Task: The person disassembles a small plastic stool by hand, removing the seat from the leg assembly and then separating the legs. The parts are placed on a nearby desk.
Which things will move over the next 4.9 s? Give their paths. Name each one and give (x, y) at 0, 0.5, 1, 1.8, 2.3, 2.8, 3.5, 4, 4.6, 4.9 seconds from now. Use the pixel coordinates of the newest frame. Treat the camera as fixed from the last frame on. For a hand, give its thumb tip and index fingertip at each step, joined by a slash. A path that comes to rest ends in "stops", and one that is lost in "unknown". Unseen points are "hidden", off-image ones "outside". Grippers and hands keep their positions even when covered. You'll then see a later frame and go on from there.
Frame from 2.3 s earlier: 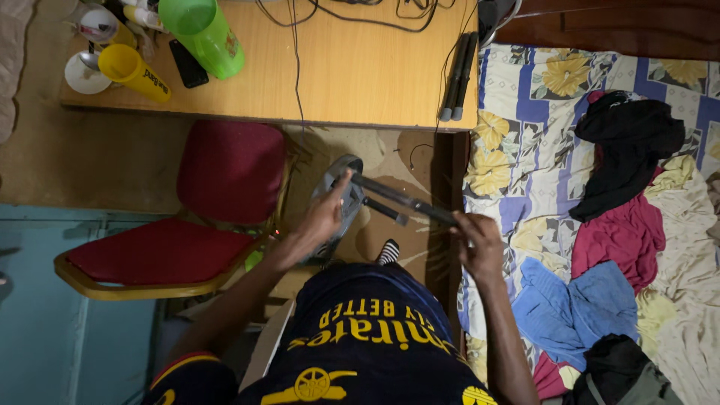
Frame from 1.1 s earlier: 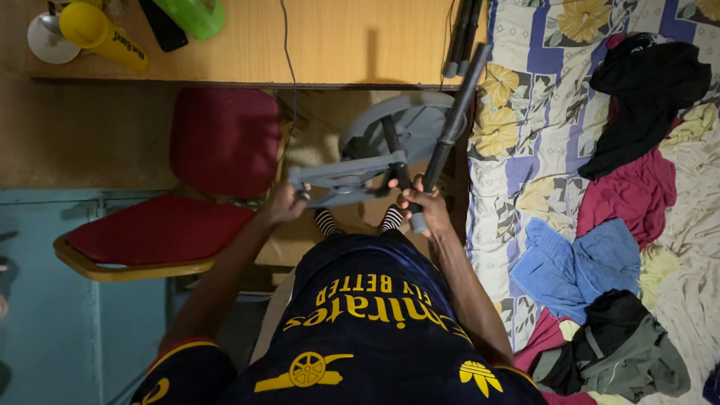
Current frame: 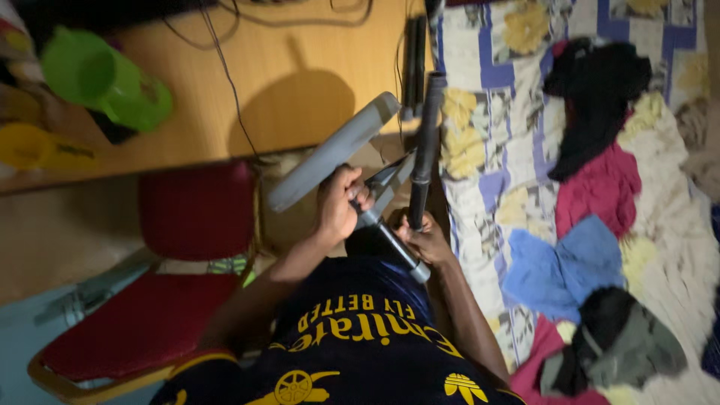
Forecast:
round grey stool seat: (334, 152) (310, 59) (344, 4) (361, 4) (367, 12) (376, 43) (331, 122) (341, 157) (340, 163) (341, 155)
black stool leg with grey tip: (425, 158) (473, 21) (493, 1) outside (387, 3) stops
black stool leg with grey tip: (385, 234) (359, 174) (375, 117) (389, 103) (393, 116) (370, 156) (383, 161) (387, 190) (390, 186) (392, 170)
square grey stool brace: (388, 186) (377, 114) (383, 94) (402, 70) (416, 69) (381, 108) (381, 158) (368, 201) (371, 196) (376, 182)
left hand: (355, 169)/(346, 185) (350, 127)/(345, 133) (375, 87)/(373, 82) (390, 67)/(390, 64) (386, 71)/(384, 75) (390, 97)/(384, 93) (378, 121)/(373, 124) (310, 187)/(314, 144) (312, 193)/(312, 153) (314, 190)/(313, 147)
right hand: (397, 230)/(404, 227) (438, 139)/(427, 140) (446, 122)/(448, 119) (435, 114)/(440, 113) (453, 104)/(463, 94) (438, 104)/(452, 81) (386, 191)/(395, 186) (394, 222)/(395, 221) (402, 212)/(422, 222) (412, 201)/(429, 202)

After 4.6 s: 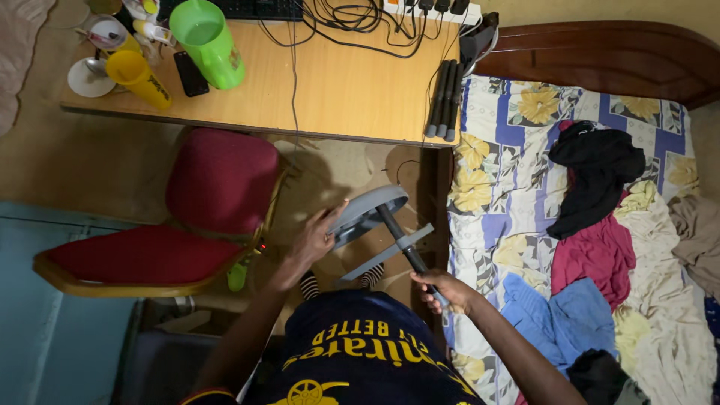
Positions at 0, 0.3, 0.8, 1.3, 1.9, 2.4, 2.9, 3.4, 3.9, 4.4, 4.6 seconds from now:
round grey stool seat: (367, 215) (369, 208) (356, 212) (344, 202) (339, 206) (368, 233) (374, 204) (385, 214) (385, 173) (389, 164) (390, 162)
black stool leg with grey tip: (407, 247) (412, 234) (401, 226) (389, 222) (397, 191) (386, 188) (366, 155) (365, 196) (371, 211) (362, 212) (355, 205)
square grey stool brace: (388, 252) (395, 240) (388, 235) (375, 229) (393, 210) (422, 197) (377, 148) (333, 187) (337, 173) (342, 156) (340, 154)
left hand: (332, 235)/(344, 200) (336, 233)/(347, 195) (327, 230)/(344, 191) (315, 222)/(333, 181) (312, 203)/(323, 165) (359, 201)/(365, 161) (389, 155)/(383, 157) (360, 165)/(355, 186) (396, 218)/(387, 225) (390, 222)/(368, 225) (387, 209)/(363, 216)
right hand: (413, 275)/(430, 289) (424, 266)/(439, 271) (417, 262)/(426, 266) (402, 261)/(409, 264) (435, 214)/(432, 203) (370, 176)/(375, 181) (382, 206)/(402, 186) (395, 238)/(406, 253) (418, 215)/(429, 212) (423, 212)/(420, 208) (421, 209)/(425, 201)

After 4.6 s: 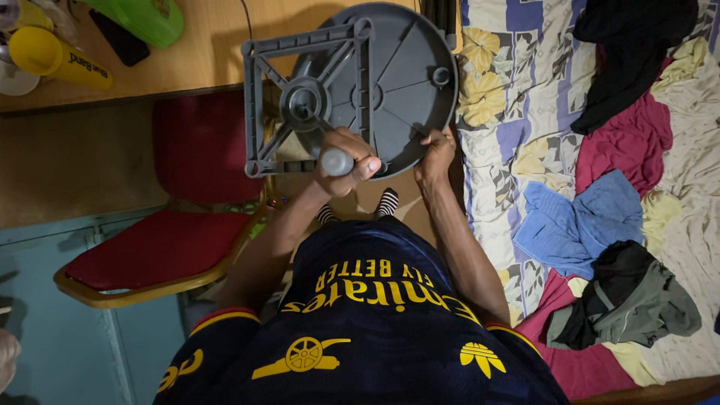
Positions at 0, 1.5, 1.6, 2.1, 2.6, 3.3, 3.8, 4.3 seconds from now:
round grey stool seat: (378, 92) (422, 71) (417, 66) (348, 94) (339, 150) (366, 138) (392, 134) (386, 147)
black stool leg with grey tip: (338, 163) (350, 156) (349, 156) (380, 150) (375, 152) (407, 144) (409, 124) (406, 133)
square grey stool brace: (305, 102) (344, 166) (344, 162) (432, 145) (406, 142) (412, 152) (425, 110) (439, 94)
left hand: (376, 163)/(351, 173) (332, 159)/(333, 159) (334, 169)/(332, 166) (397, 159)/(395, 163) (390, 152)/(397, 169) (344, 148)/(334, 112) (357, 164)/(335, 119) (343, 151)/(340, 105)
right hand: (427, 138)/(431, 127) (427, 141)/(451, 113) (427, 138)/(450, 109) (401, 140)/(427, 96) (398, 179)/(399, 166) (450, 161)/(441, 150) (455, 93)/(455, 108) (391, 134)/(402, 140)

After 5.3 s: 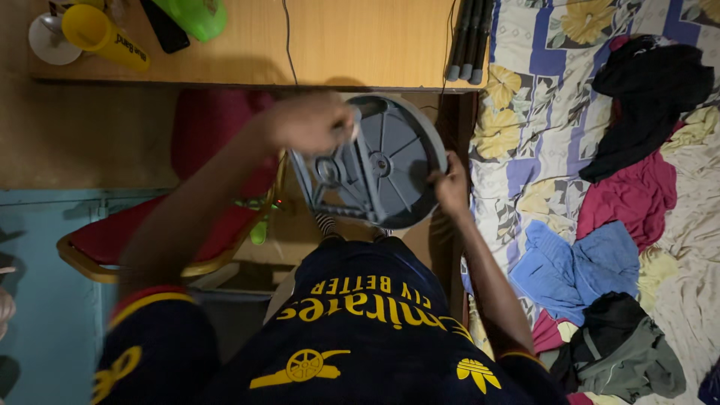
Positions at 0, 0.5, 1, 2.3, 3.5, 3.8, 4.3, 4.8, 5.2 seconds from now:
round grey stool seat: (385, 163) (388, 172) (397, 166) (407, 142) (407, 140) (411, 133) (415, 137) (407, 164) (418, 150)
black stool leg with grey tip: (347, 121) (332, 123) (337, 140) (345, 120) (345, 114) (346, 138) (348, 125) (339, 149) (350, 165)
square grey stool brace: (332, 171) (326, 150) (358, 178) (341, 128) (336, 109) (365, 159) (372, 162) (364, 185) (380, 185)
left hand: (340, 133)/(339, 130) (316, 130)/(311, 124) (316, 151)/(313, 145) (335, 132)/(327, 131) (324, 127)/(322, 123) (340, 164)/(333, 164) (331, 136)/(328, 127) (330, 163)/(317, 165) (343, 191)/(330, 197)
right hand: (434, 177)/(434, 158) (426, 188)/(428, 170) (422, 193)/(432, 172) (442, 167)/(454, 145) (438, 165)/(449, 150) (448, 169)/(458, 152) (446, 170)/(459, 154) (442, 182)/(450, 164) (455, 185)/(466, 173)

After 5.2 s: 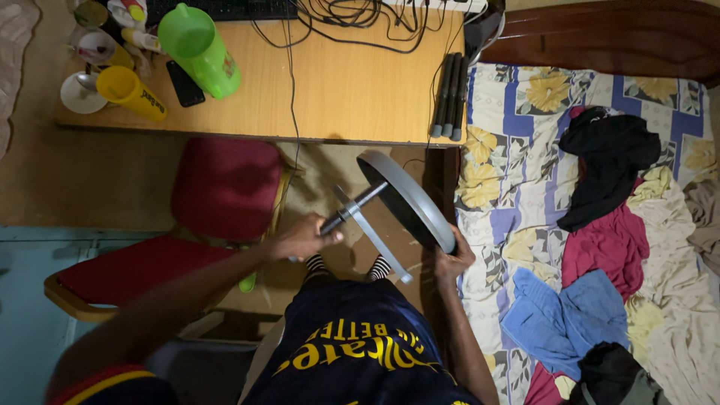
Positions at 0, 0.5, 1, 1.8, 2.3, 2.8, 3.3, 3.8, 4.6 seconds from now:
round grey stool seat: (407, 201) (412, 204) (401, 202) (409, 194) (398, 214) (402, 197) (399, 211) (403, 203) (404, 201)
black stool leg with grey tip: (344, 214) (350, 209) (338, 212) (340, 192) (335, 201) (341, 206) (338, 194) (343, 211) (342, 207)
square grey stool brace: (371, 233) (375, 230) (343, 206) (360, 213) (330, 204) (360, 220) (355, 226) (381, 236) (389, 237)
left hand: (336, 238)/(324, 244) (347, 224)/(335, 217) (333, 235)/(323, 239) (329, 210)/(315, 211) (340, 212)/(314, 221) (342, 227)/(329, 234) (332, 209)/(322, 211) (339, 228)/(327, 239) (338, 234)/(326, 233)
right hand: (441, 235)/(451, 224) (446, 233)/(458, 219) (436, 231)/(445, 218) (441, 222)/(454, 205) (424, 207)/(438, 193) (434, 199)/(450, 189) (422, 198)/(438, 190) (435, 207)/(451, 196) (436, 203)/(452, 194)

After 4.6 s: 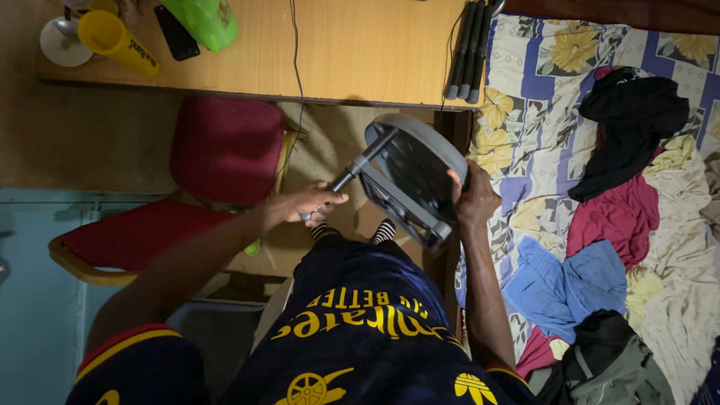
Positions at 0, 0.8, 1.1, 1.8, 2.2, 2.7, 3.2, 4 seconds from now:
round grey stool seat: (416, 166) (419, 174) (416, 168) (419, 176) (420, 172) (424, 157) (443, 155) (448, 175)
black stool leg with grey tip: (351, 172) (352, 165) (349, 177) (350, 165) (359, 179) (384, 211) (360, 201) (300, 150)
square grey stool brace: (399, 205) (336, 147) (348, 174) (373, 196) (412, 212) (412, 236) (385, 205) (321, 104)
left hand: (346, 200)/(334, 199) (344, 190)/(328, 195) (341, 209)/(330, 214) (342, 187)/(328, 193) (348, 193)/(335, 211) (362, 240)/(346, 243) (339, 239)/(327, 240) (327, 194)/(321, 202)
right hand: (450, 170)/(469, 159) (450, 168)/(469, 160) (452, 171)/(470, 161) (447, 167)/(467, 158) (454, 169)/(473, 160) (470, 159)/(487, 155) (506, 161)/(508, 160) (517, 187)/(514, 186)

